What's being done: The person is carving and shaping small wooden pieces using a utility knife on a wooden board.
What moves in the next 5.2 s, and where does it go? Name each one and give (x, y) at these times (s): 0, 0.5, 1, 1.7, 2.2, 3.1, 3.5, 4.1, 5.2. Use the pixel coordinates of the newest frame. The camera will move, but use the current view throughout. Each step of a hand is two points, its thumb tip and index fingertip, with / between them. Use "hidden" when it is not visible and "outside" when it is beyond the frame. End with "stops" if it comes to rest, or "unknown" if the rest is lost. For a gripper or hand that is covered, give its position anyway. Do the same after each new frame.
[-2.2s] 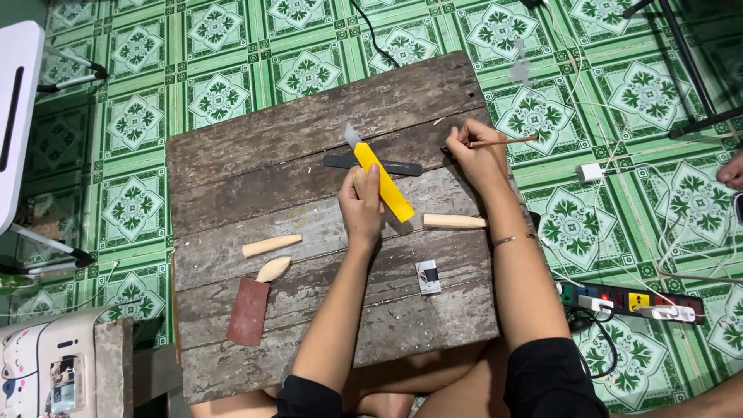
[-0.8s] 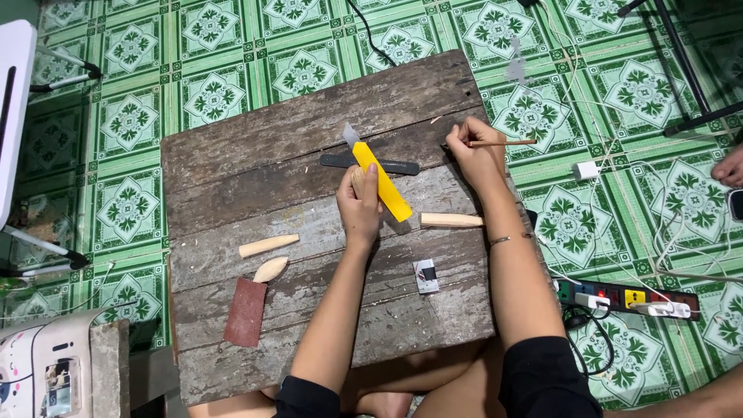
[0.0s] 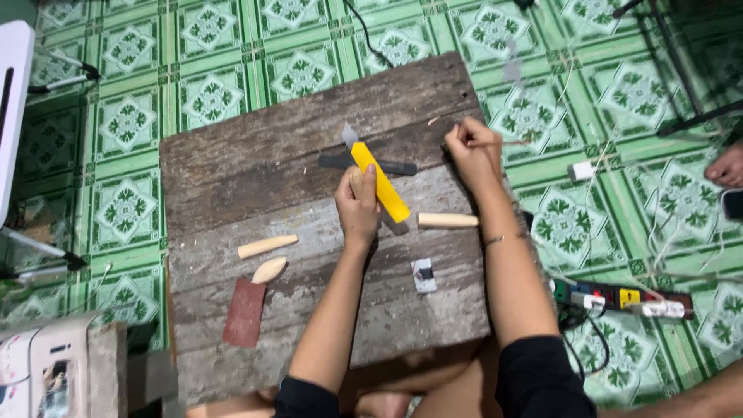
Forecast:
yellow utility knife: (378, 181) (381, 177) (395, 174) (399, 169) (399, 163) (401, 158) (407, 152) (416, 154) (430, 155)
thin brown pencil: (495, 143) (459, 147) (426, 151) (422, 160) (422, 158) hidden hidden hidden hidden
small carved wooden piece: (356, 182) (360, 180) (374, 172) (376, 168) (378, 169) (380, 170) stops
left hand: (369, 166)/(377, 181) (373, 160)/(380, 179) (387, 156)/(391, 172) (392, 155)/(395, 164) (393, 151)/(388, 154) (399, 153)/(393, 155) (405, 157)/(397, 149) (406, 157)/(394, 155) (402, 158)/(405, 160)
right hand: (455, 128)/(460, 146) (480, 113)/(473, 132) (440, 170)/(438, 157) (430, 172)/(431, 161) (444, 149)/(437, 143) (417, 182)/(411, 142) (416, 175)/(409, 143) (415, 169)/(419, 148) (418, 159)/(433, 175)

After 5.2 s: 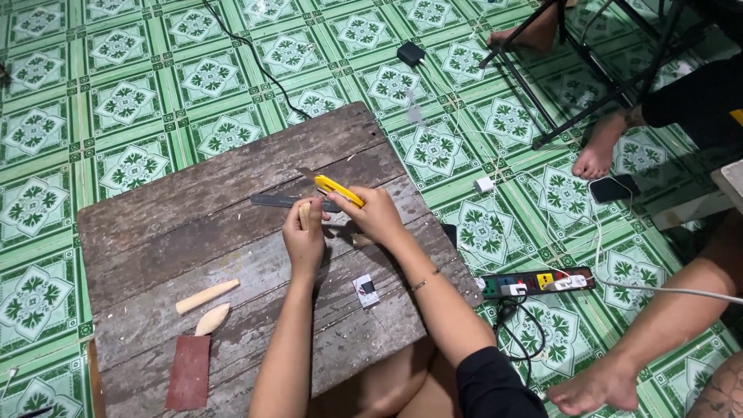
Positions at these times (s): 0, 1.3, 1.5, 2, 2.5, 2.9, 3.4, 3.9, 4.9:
small carved wooden piece: (305, 215) (319, 217) stops
left hand: (319, 199)/(322, 202) (346, 209)/(329, 189) (345, 209)/(329, 189) (347, 209)/(330, 189) (348, 208)/(329, 187) (344, 207)/(324, 187) (346, 210)/(329, 193) (344, 209)/(327, 191) (340, 207)/(329, 197)
right hand: (333, 198)/(350, 211) (347, 202)/(329, 190) stops

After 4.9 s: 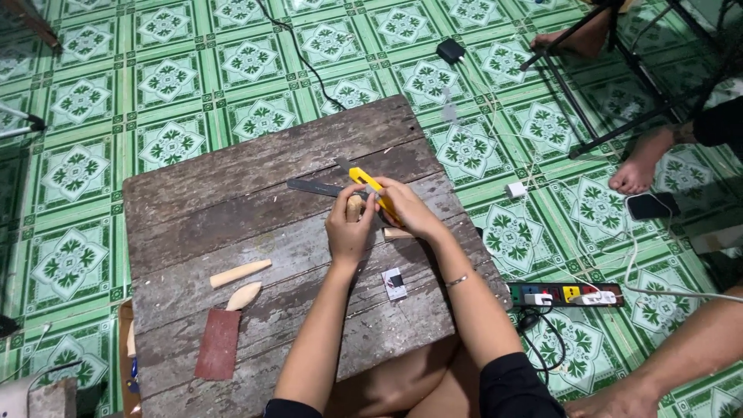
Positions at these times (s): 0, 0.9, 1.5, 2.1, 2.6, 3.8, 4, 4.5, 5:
yellow utility knife: (374, 188) (383, 182) (382, 181) (377, 187) (375, 186) (373, 189) (373, 189) (377, 185) (403, 181)
left hand: (376, 198)/(366, 187) (366, 196)/(365, 191) (367, 191)/(363, 189) (374, 191)/(372, 192) (373, 191)/(369, 191) (372, 188)/(372, 195) (372, 188)/(371, 196) (378, 190)/(374, 191) (386, 199)/(371, 202)
right hand: (383, 190)/(364, 182) (386, 182)/(372, 179) (383, 185)/(371, 182) (382, 197)/(366, 179) (381, 197)/(365, 180) (383, 200)/(363, 182) (383, 200)/(363, 182) (387, 183)/(369, 177) (408, 162)/(396, 192)

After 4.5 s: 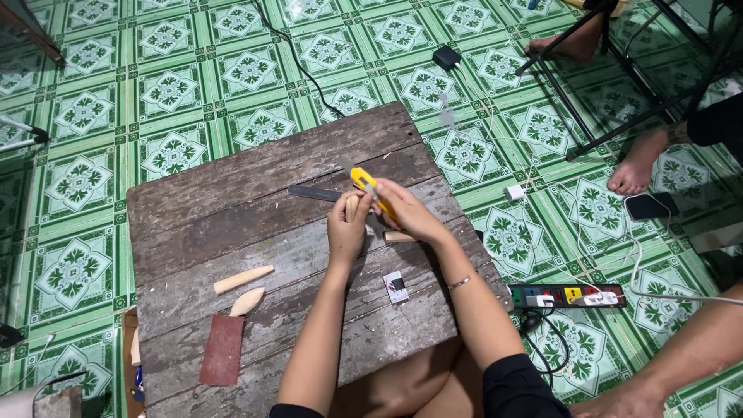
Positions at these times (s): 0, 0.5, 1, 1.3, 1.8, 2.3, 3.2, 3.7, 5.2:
yellow utility knife: (373, 190) (399, 185) (382, 207) (385, 209) (388, 211) (388, 211) (390, 210) (389, 208) (390, 204)
left hand: (374, 195)/(370, 196) (382, 204)/(367, 207) (390, 210)/(372, 215) (394, 213)/(373, 222) (395, 218)/(373, 220) (395, 218)/(373, 219) (395, 219)/(374, 219) (392, 216)/(374, 216) (390, 210)/(372, 199)
right hand: (382, 188)/(365, 182) (403, 167)/(392, 197) (381, 197)/(391, 215) (383, 198)/(393, 215) (386, 202)/(399, 216) (388, 199)/(399, 215) (389, 200)/(403, 216) (391, 196)/(401, 213) (393, 193)/(401, 211)

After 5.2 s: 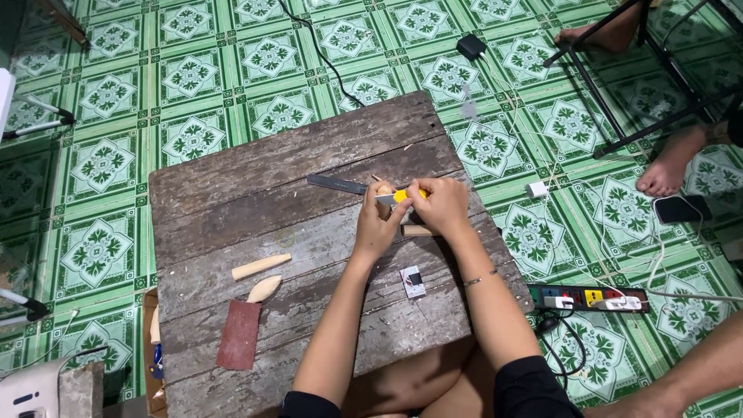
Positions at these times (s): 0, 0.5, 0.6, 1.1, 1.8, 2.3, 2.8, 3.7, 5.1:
yellow utility knife: (410, 195) (409, 195) (410, 194) (408, 193) (409, 195) (410, 194) (410, 193) (411, 188) (426, 178)
left hand: (410, 202)/(392, 190) (410, 201)/(392, 192) (411, 199)/(394, 195) (409, 199)/(391, 190) (411, 199)/(392, 187) (410, 198)/(393, 193) (413, 202)/(393, 196) (407, 198)/(394, 198) (386, 189)/(385, 177)
right hand: (414, 184)/(421, 203) (414, 183)/(422, 201) (414, 183)/(421, 201) (414, 181)/(421, 201) (412, 183)/(417, 204) (414, 183)/(423, 202) (415, 182)/(423, 201) (416, 175)/(424, 195) (423, 166)/(432, 195)

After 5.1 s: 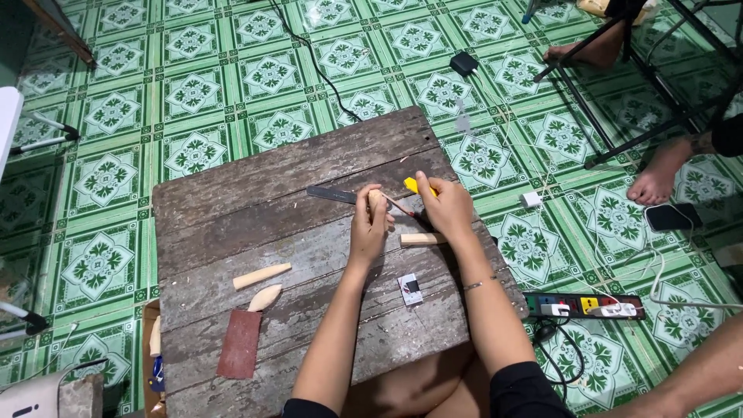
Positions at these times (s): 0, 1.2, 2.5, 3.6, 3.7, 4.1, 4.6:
yellow utility knife: (421, 188) (418, 190) (408, 208) (422, 209) stops
small carved wooden piece: (376, 202) (375, 212) (379, 210) (382, 217) stops
left hand: (383, 199)/(382, 188) (385, 202)/(384, 222) (402, 212)/(392, 220) (410, 217)/(391, 220) stops
right hand: (419, 176)/(428, 204) (415, 178)/(428, 205) (405, 200)/(422, 213) (418, 200)/(438, 218) (418, 200)/(441, 218) stops

